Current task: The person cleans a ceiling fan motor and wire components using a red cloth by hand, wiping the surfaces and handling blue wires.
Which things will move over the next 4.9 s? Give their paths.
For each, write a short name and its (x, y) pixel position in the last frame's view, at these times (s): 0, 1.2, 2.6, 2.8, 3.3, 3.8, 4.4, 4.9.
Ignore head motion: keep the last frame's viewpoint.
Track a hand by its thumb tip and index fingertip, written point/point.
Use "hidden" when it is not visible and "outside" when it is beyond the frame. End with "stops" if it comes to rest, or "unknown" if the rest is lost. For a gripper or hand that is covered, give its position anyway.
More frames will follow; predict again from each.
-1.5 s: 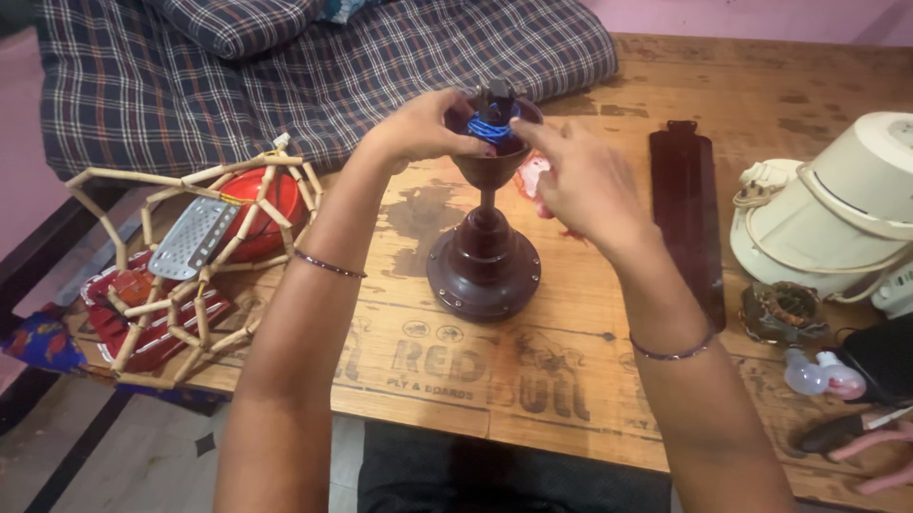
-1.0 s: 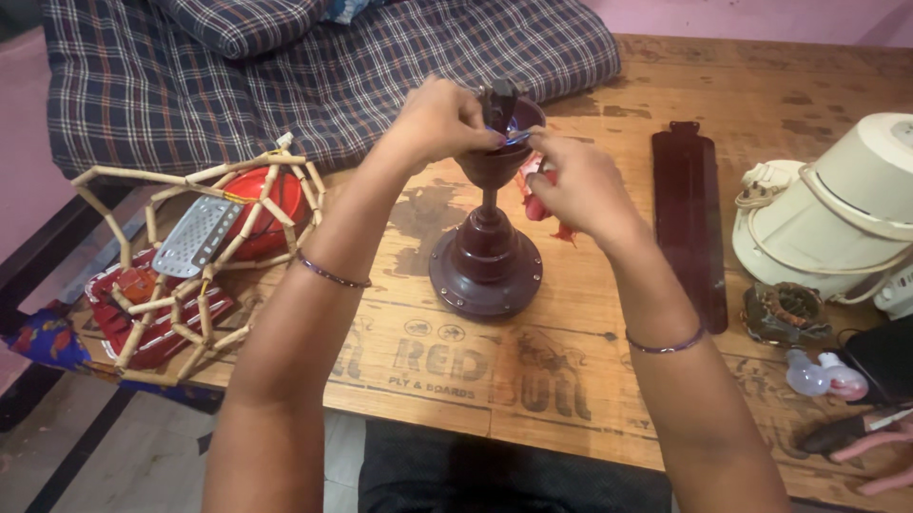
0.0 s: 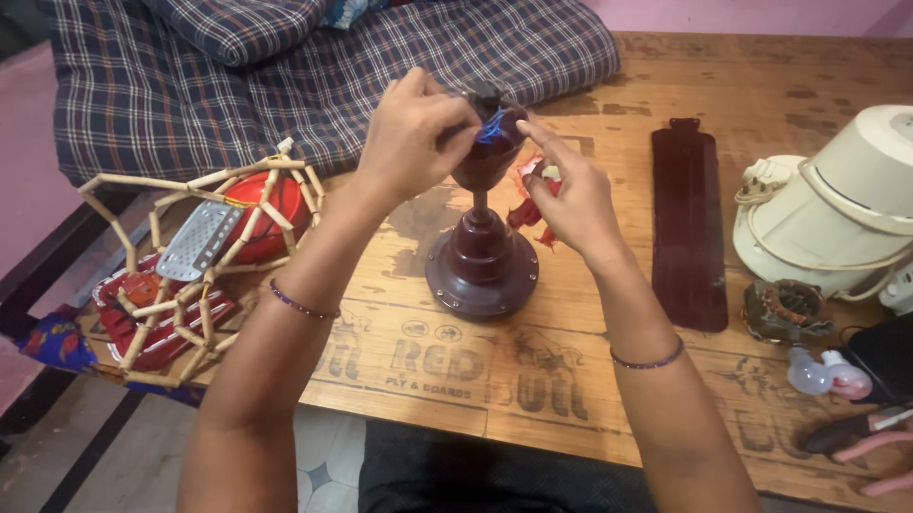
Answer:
red cloth: (529, 212) (528, 214) (524, 223) (524, 224) (531, 216) (529, 222) (509, 221) (558, 263)
blue wire: (492, 128) (489, 125) (504, 114) (505, 123) (487, 134) (491, 141) stops
left hand: (470, 131)/(470, 121) (453, 116)/(458, 108) (472, 128)/(459, 125) (479, 130)/(477, 123) (460, 122)/(474, 113) (465, 137)/(465, 119) (493, 177)/(477, 142) (493, 201)/(447, 137)
right hand: (532, 180)/(522, 121) (540, 186)/(521, 125) (534, 190)/(516, 129) (533, 185)/(520, 125) (532, 170)/(512, 119) (535, 186)/(510, 140) (526, 192)/(529, 112) (573, 235)/(579, 212)

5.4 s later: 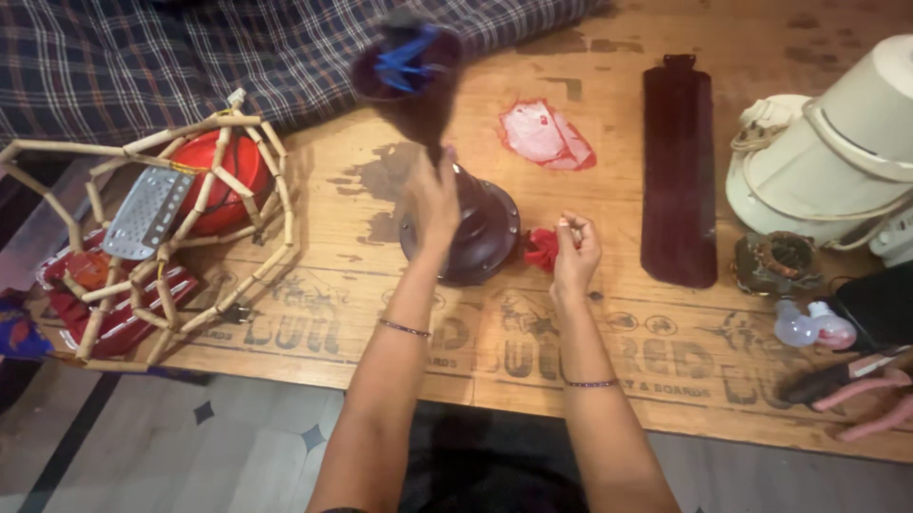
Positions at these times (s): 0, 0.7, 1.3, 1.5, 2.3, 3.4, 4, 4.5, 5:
maroon ceiling fan motor with downrod: (456, 185) (400, 196) (433, 218) (459, 210) (438, 198) (454, 213) (444, 201) (427, 183) (440, 203)
red cloth: (542, 248) (509, 225) (562, 243) (581, 257) (494, 177) (522, 191) (476, 216) (463, 188) (543, 210)
left hand: (447, 148)/(442, 146) (370, 169)/(384, 182) (381, 205)/(403, 207) (413, 181)/(433, 188) (424, 161)/(447, 168) (444, 213)/(469, 181) (453, 196)/(464, 179) (432, 209)/(452, 200) (432, 198)/(461, 184)
right hand: (564, 221)/(565, 216) (507, 224)/(516, 203) (531, 248)/(539, 236) (548, 255)/(558, 253) (499, 196)/(499, 183) (547, 185)/(559, 159) (479, 237)/(489, 201) (430, 220)/(425, 197) (548, 200)/(529, 184)

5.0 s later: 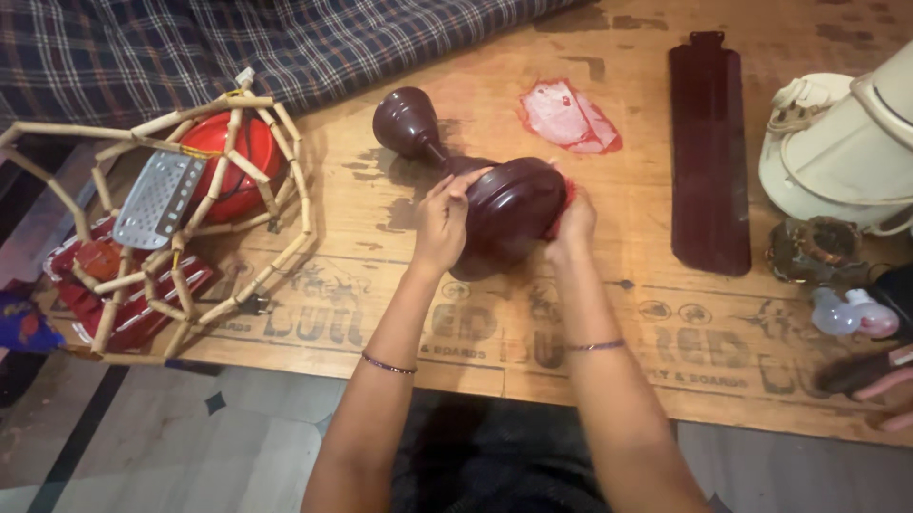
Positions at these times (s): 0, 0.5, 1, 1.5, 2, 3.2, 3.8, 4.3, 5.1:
maroon ceiling fan motor with downrod: (478, 188) (456, 174) (471, 183) (474, 175) (486, 192) (485, 187) (474, 166) (468, 182) (460, 187)
red cloth: (566, 197) (560, 185) (554, 172) (551, 205) (550, 233) (493, 272) (516, 241) (536, 211) (554, 231)
left hand: (462, 184)/(488, 169) (453, 195)/(475, 175) (460, 186)/(489, 169) (423, 189)/(494, 169) (483, 190)/(501, 168) (478, 175)/(500, 164) (443, 181)/(505, 170) (509, 217)/(500, 179) (483, 254)/(479, 211)
right hand: (571, 186)/(552, 170) (477, 178)/(475, 169) (567, 158)/(555, 161) (455, 245)/(460, 206) (578, 199)/(565, 198) (524, 251)/(549, 240) (468, 227)/(474, 186) (531, 140)/(521, 153) (545, 158)/(540, 187)

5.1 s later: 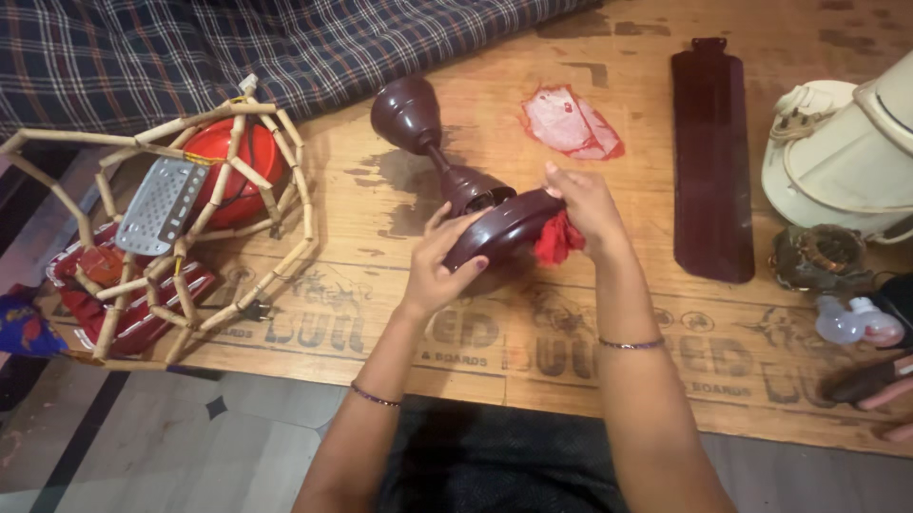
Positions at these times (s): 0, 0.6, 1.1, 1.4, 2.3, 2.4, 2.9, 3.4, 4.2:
maroon ceiling fan motor with downrod: (465, 192) (460, 210) (451, 211) (451, 206) (414, 214) (411, 214) (441, 232) (492, 217) (669, 100)
red cloth: (558, 237) (508, 307) (483, 305) (445, 324) (468, 324) (470, 326) (477, 261) hidden hidden
left hand: (488, 260)/(484, 217) (511, 260)/(502, 252) (455, 250)/(455, 250) (434, 255)/(443, 256) (383, 262)/(389, 263) (369, 266)/(380, 267) (366, 283)/(386, 286) (394, 255)/(386, 227) (593, 114)/(585, 99)
right hand: (550, 163)/(545, 192) (519, 238)/(507, 251) (519, 238)/(515, 209) (462, 255)/(467, 202) (487, 261)/(478, 240) (476, 264)/(463, 248) (447, 175)/(432, 189) (518, 157)/(508, 177) (705, 51)/(702, 64)

